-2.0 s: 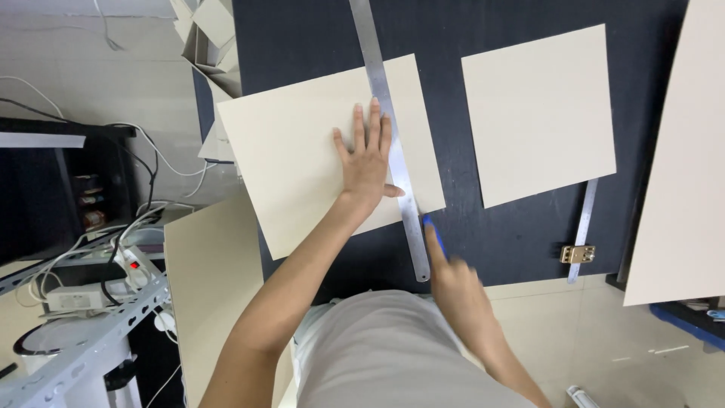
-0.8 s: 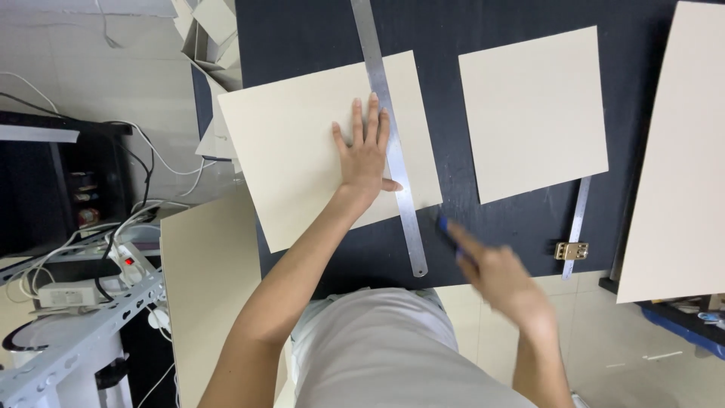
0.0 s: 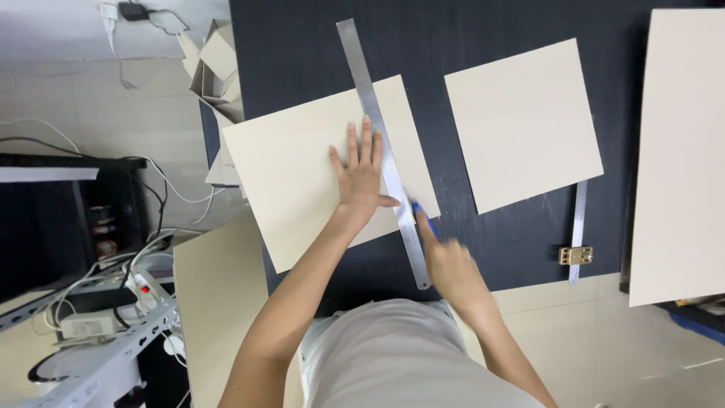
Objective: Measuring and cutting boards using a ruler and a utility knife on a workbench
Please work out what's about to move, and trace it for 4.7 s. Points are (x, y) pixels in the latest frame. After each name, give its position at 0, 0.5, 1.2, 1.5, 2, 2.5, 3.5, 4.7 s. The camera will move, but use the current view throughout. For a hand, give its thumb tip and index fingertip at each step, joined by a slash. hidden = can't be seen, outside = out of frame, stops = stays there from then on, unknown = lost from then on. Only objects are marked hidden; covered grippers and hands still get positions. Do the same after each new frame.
blue utility knife: (423, 219) (444, 145) (645, 192) (630, 131) (583, 191) (548, 190) (699, 311) (717, 290)
long steel ruler: (384, 153) (388, 157) (392, 174) (392, 174) (392, 174) (392, 174) (392, 174) (320, 167)
small beige board: (312, 176) (312, 176) (307, 179) (262, 186) (391, 135) (411, 161) outside outside
small beige board: (524, 124) (524, 124) (524, 124) (524, 124) (492, 122) (485, 79) outside outside
narrow beige board strip: (407, 147) (410, 144) (617, 187) (619, 216) (614, 205) stops
large beige board: (683, 156) (683, 156) (683, 156) (683, 156) (683, 156) (683, 156) (695, 170) (573, 180)
left hand: (395, 206)/(379, 135) (398, 207)/(382, 133) (283, 213)/(257, 217) (208, 214)/(195, 208) (343, 187)/(338, 176) (390, 204)/(362, 169) (327, 193)/(328, 178) (325, 212)/(267, 202)
right hand: (433, 250)/(421, 218) (428, 185)/(449, 175) (611, 214)/(639, 213) (597, 151)/(616, 154) (548, 196)/(563, 188) (513, 212)/(529, 194) (664, 296)/(675, 303) (686, 287)/(691, 295)

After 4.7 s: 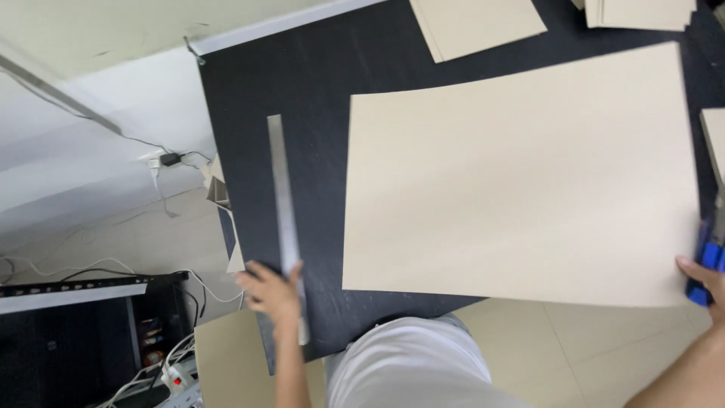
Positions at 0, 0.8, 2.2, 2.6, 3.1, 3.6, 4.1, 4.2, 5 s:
blue utility knife: (710, 252) (613, 215) outside (614, 255) (445, 224) (513, 149) (466, 135) (466, 132) (332, 154)
long steel ruler: (287, 227) (328, 207) (511, 197) (546, 185) stops
steel ruler with brass stop: (561, 198) (561, 198) (672, 226) (571, 211) (398, 187) (251, 257) (241, 196) (242, 178) (253, 161)
large beige board: (521, 187) (378, 222) (378, 222) (378, 222) (378, 222) (385, 220) (365, 218) (365, 219) (335, 213)
left hand: (299, 264)/(248, 265) (317, 256)/(321, 254) (519, 244)/(521, 244) (498, 270)/(504, 244) (385, 250)/(380, 233) (232, 295)/(232, 287) (195, 212)/(184, 192) (193, 191)/(182, 168) (212, 163)/(209, 159)
right hand: (677, 257)/(691, 265) (577, 228)/(593, 233) (664, 277)/(690, 283) (564, 259)/(578, 261) (414, 242)/(424, 233) (491, 160)/(498, 156) (443, 145)/(456, 140) (443, 143)/(455, 140) (328, 171)/(342, 152)

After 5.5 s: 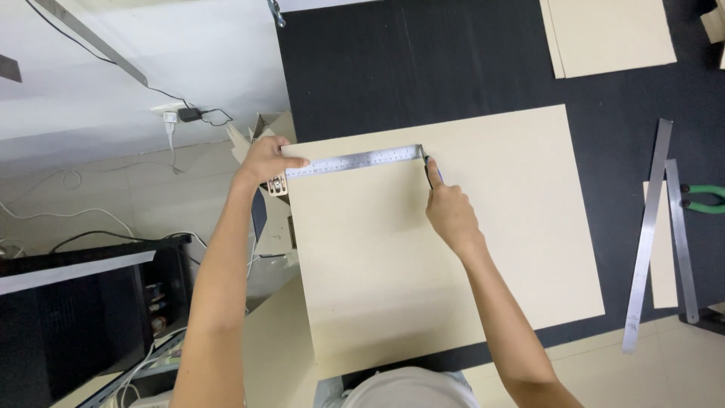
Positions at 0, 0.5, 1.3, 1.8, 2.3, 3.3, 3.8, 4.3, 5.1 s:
blue utility knife: (429, 172) (540, 231) (552, 292) (462, 351) (527, 360) (666, 384) (715, 396) (580, 328) (506, 277)
long steel ruler: (647, 232) (647, 232) (647, 232) (647, 232) (647, 232) (715, 288) outside (563, 224) (460, 211)
steel ruler with brass stop: (344, 162) (346, 193) (368, 320) (369, 318) (371, 322) (491, 251) (649, 217) stops
large beige board: (439, 236) (439, 236) (439, 236) (439, 236) (439, 236) (439, 236) (439, 236) (437, 245) (453, 202)
left hand: (304, 163)/(294, 156) (313, 194)/(288, 149) (335, 335)/(303, 284) (332, 335)/(304, 298) (337, 339)/(314, 305) (477, 302)/(478, 289) (636, 273)/(644, 250) (334, 326)/(317, 314) (359, 294)/(332, 287)
right hand: (436, 192)/(431, 162) (521, 244)/(526, 245) (534, 313)/(542, 303) (467, 379)/(465, 344) (507, 375)/(519, 355) (651, 391)/(645, 357) (676, 404)/(678, 376) (564, 360)/(560, 320) (502, 317)/(492, 285)

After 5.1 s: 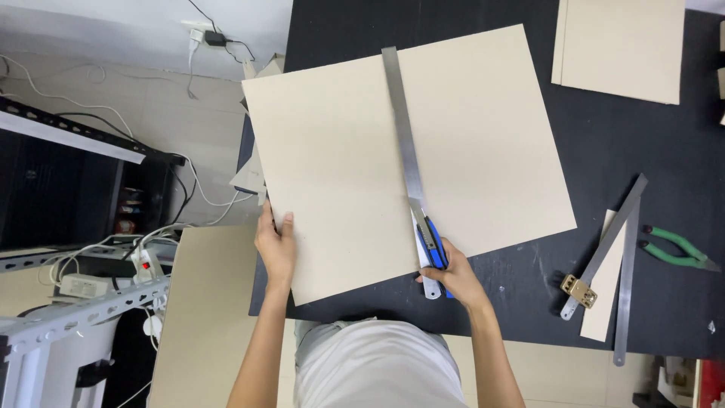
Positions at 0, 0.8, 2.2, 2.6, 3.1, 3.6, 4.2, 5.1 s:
blue utility knife: (432, 244) (431, 237) (429, 253) (431, 252) (556, 270) (582, 288) (560, 266) (561, 263)
long steel ruler: (410, 170) (394, 166) hidden (384, 167) (390, 160) (452, 178) (446, 184) (446, 184)
steel ruler with brass stop: (604, 246) (604, 246) (604, 246) (604, 246) (604, 246) (541, 197) (370, 235) (372, 269)
left hand: (287, 212)/(265, 199) (371, 199)/(368, 163) unknown
right hand: (415, 279)/(417, 248) (422, 263)/(430, 242) (435, 284)/(433, 254) (436, 287)/(433, 254) (529, 283)/(546, 291) (530, 294)/(549, 293) (542, 273)/(557, 277) (454, 333)/(468, 328)

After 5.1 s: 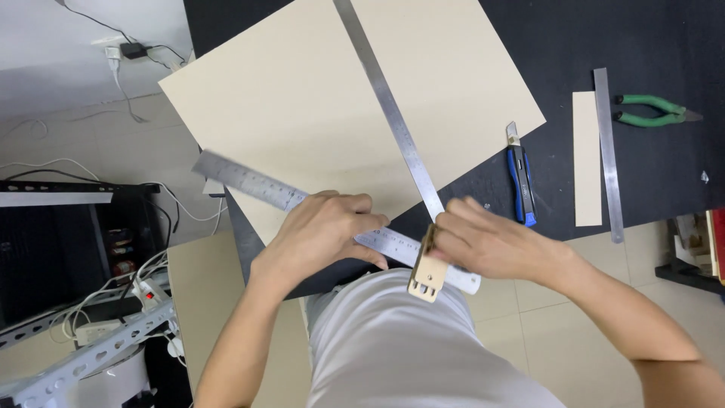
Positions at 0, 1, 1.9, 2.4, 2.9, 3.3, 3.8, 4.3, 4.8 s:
steel ruler with brass stop: (334, 222) (314, 226) (309, 225) stops
left hand: (379, 269)/(381, 231) (403, 234)/(374, 192) (399, 234)/(367, 190) stops
right hand: (428, 257)/(443, 248) (442, 270)/(447, 172) (443, 253)/(455, 171) stops

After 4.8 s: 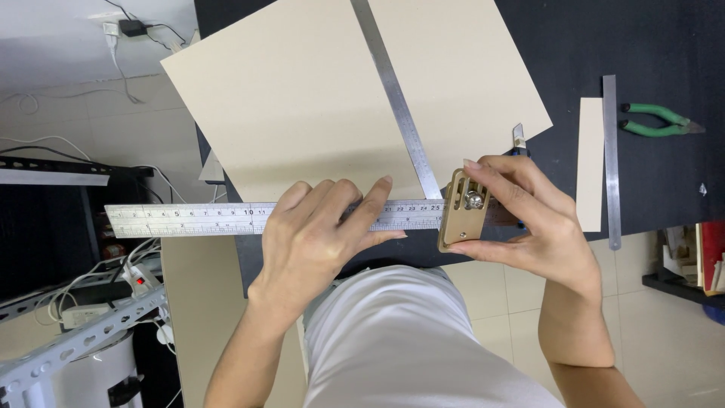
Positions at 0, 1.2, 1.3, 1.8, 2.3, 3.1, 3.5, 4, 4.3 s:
steel ruler with brass stop: (317, 218) (310, 227) (313, 226) (310, 220) (323, 229) (339, 236) (345, 238) (307, 172) (368, 119)
left hand: (411, 226)/(381, 187) (409, 209)/(399, 195) (406, 209)/(397, 196) (396, 207)/(386, 197) (397, 197)/(390, 186) (408, 195)/(397, 189) (408, 201)/(401, 190) (385, 220)/(390, 207) (381, 201)/(338, 173)
right hand: (452, 247)/(471, 168) (420, 198)/(418, 194) (412, 193)/(424, 186) (397, 196)/(418, 185) (400, 171)/(413, 185) (409, 170)/(417, 187) (420, 167)/(420, 190) (403, 232)/(394, 200) (372, 226)/(378, 201)

